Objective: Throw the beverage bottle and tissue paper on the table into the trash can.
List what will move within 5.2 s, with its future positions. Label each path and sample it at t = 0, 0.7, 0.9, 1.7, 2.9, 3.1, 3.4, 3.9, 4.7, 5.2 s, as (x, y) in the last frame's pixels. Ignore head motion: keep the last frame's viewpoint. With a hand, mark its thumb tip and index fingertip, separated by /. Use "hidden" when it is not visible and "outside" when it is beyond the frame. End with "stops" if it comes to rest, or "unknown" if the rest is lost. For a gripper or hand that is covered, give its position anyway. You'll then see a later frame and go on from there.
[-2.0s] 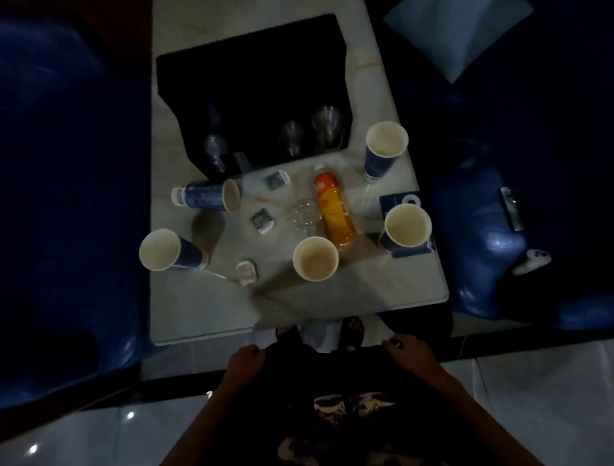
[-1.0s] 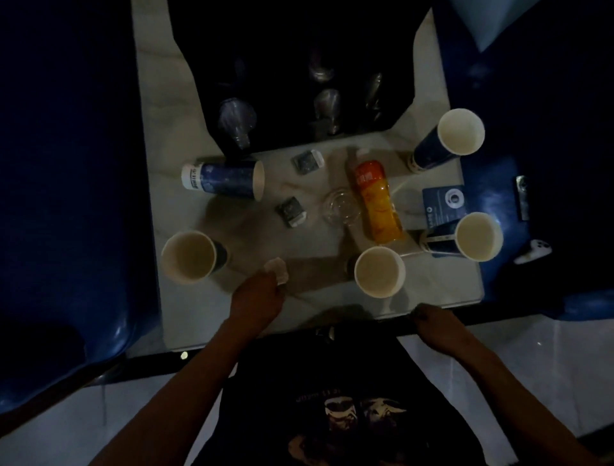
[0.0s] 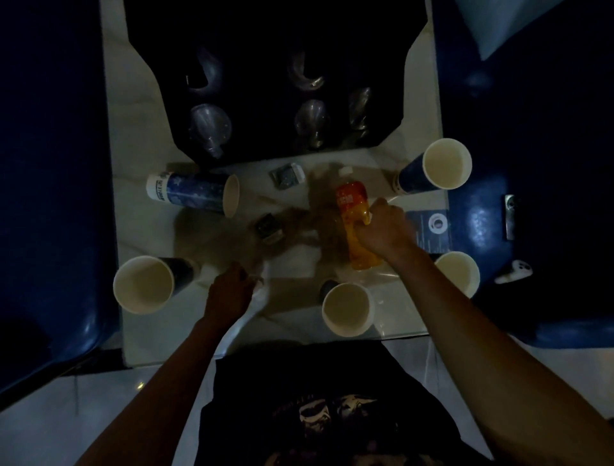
orange drink bottle: (356, 221) (360, 231) (362, 238) (356, 228) (355, 218) (360, 220) (382, 207) (425, 260) outside outside
crumpled white tissue: (257, 284) (265, 237) (273, 231) (279, 218) (296, 181) (298, 188) (300, 211) (277, 258) (374, 416) outside
left hand: (258, 276)/(246, 282) (267, 234)/(265, 230) (273, 228)/(272, 226) (281, 215)/(280, 210) (299, 184)/(294, 181) (305, 189)/(300, 198) (301, 204)/(305, 204) (267, 257)/(270, 236) (374, 421)/(384, 418) outside
right hand: (354, 222)/(373, 209) (347, 245)/(373, 227) (350, 254)/(376, 231) (341, 227)/(362, 219) (342, 233)/(361, 209) (346, 236)/(368, 209) (368, 226)/(386, 191) (397, 275)/(436, 259) outside outside

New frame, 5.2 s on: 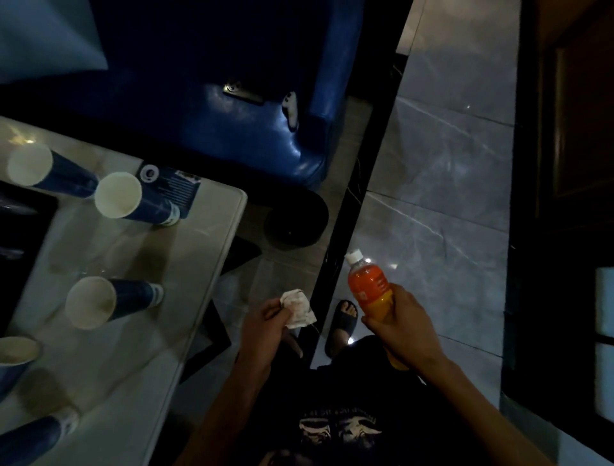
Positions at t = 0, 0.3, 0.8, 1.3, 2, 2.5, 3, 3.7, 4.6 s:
orange drink bottle: (376, 301) (361, 274) (336, 203) (330, 216) (313, 230) hidden hidden hidden (307, 192)
crumpled white tissue: (297, 308) (290, 282) (287, 206) (303, 220) hidden hidden hidden hidden (294, 193)
left hand: (294, 307)/(297, 300) (284, 277)/(288, 268) (281, 203)/(283, 195) (298, 220)/(297, 216) (289, 214)/(289, 216) unknown
right hand: (362, 319)/(380, 289) (350, 288)/(367, 257) (325, 214)/(341, 192) (320, 218)/(329, 204) (297, 214)/(300, 209) unknown

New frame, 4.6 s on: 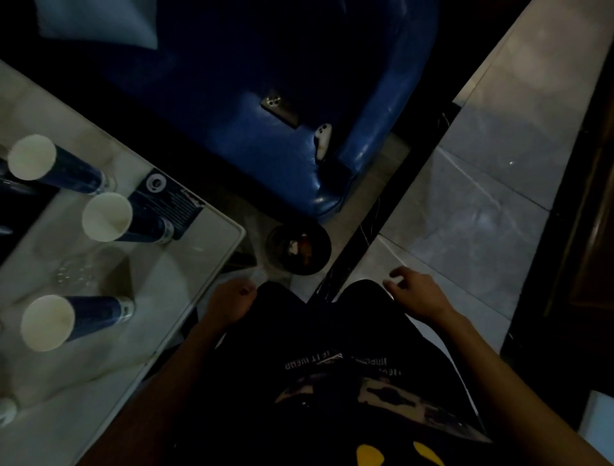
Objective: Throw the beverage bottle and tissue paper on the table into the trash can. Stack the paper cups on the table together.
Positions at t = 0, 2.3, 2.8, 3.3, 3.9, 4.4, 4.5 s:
blue paper cup: (104, 303) (104, 303) (104, 303) (104, 303) (106, 304) (91, 308) (74, 314)
left hand: (252, 286)/(251, 287) outside unknown
right hand: (384, 280)/(389, 275) (198, 363)/(212, 361) (150, 380)/(161, 376) (122, 352)/(138, 344) (34, 344)/(80, 292) (14, 351)/(64, 300) outside/(42, 305)

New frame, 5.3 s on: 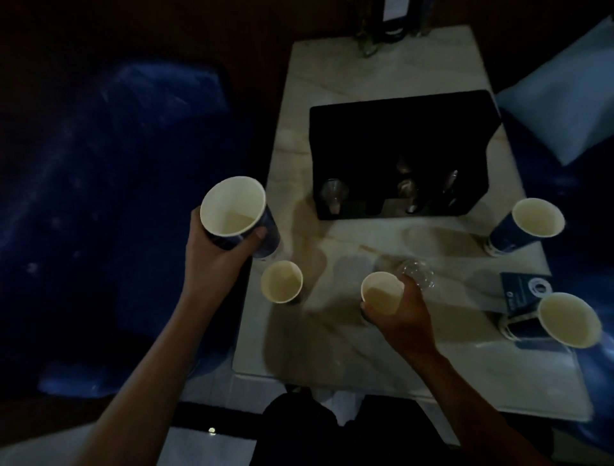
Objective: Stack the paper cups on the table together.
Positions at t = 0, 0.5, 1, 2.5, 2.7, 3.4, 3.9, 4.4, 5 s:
blue paper cup: (240, 216) (253, 257) (277, 272) (331, 309) hidden hidden hidden hidden hidden
blue paper cup: (282, 282) (282, 282) (282, 282) (328, 323) (326, 322) hidden hidden hidden (339, 309)
blue paper cup: (382, 294) (377, 298) (373, 301) (322, 262) (324, 282) (320, 297) (325, 299) (323, 297) (341, 304)
left hand: (258, 235)/(222, 201) (269, 276)/(233, 232) (294, 294)/(267, 251) (346, 324)/(329, 287) (345, 322)/(332, 283) (342, 322)/(329, 291) (332, 315)/(323, 287) (335, 316)/(325, 285) (310, 259)/(308, 248)
right hand: (362, 306)/(396, 276) (357, 312)/(391, 275) (351, 313)/(385, 276) (310, 275)/(345, 226) (309, 294)/(341, 240) (306, 314)/(335, 274) (304, 313)/(328, 274) (307, 309)/(330, 273) (412, 303)/(460, 275)

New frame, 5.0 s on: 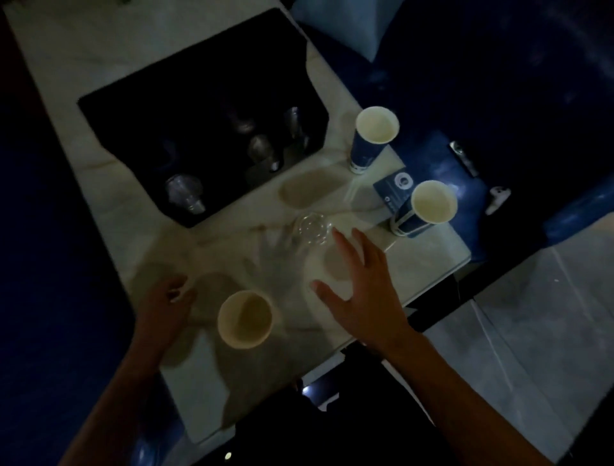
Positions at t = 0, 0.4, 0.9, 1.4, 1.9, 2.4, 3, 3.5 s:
blue paper cup: (372, 136) (372, 136) (375, 131) (376, 139) (338, 172) (220, 287) (180, 345) (230, 321)
blue paper cup: (425, 207) (425, 207) (420, 209) (417, 211) (386, 216) (319, 266) (317, 285) (316, 290)
left hand: (198, 286)/(189, 274) (341, 173)/(321, 150) (407, 145)/(372, 96) (404, 150)/(370, 109) (370, 171)/(332, 138) (252, 300)/(150, 272) (203, 368)/(121, 327) (262, 336)/(189, 299)
right hand: (319, 278)/(344, 224) (416, 205)/(442, 167) (414, 219)/(440, 175) (413, 223)/(432, 178) (384, 227)/(394, 187) (306, 296)/(320, 241) (294, 313)/(314, 257) (301, 319)/(315, 262)

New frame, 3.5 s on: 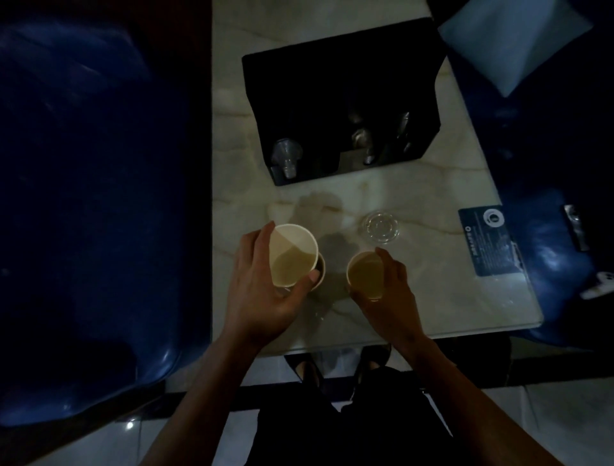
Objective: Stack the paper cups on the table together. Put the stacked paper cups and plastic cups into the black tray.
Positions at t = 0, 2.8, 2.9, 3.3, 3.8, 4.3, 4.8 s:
blue paper cup: (319, 279) hidden hidden hidden hidden hidden (330, 241)
blue paper cup: (367, 276) (306, 265) (306, 265) (308, 263) (314, 265) (308, 248) (295, 193)
right hand: (346, 290)/(378, 248) (282, 267)/(313, 247) (286, 263)/(312, 249) (288, 262)/(308, 248) (298, 279)/(308, 247) (287, 256)/(302, 221) (365, 199)/(358, 204)

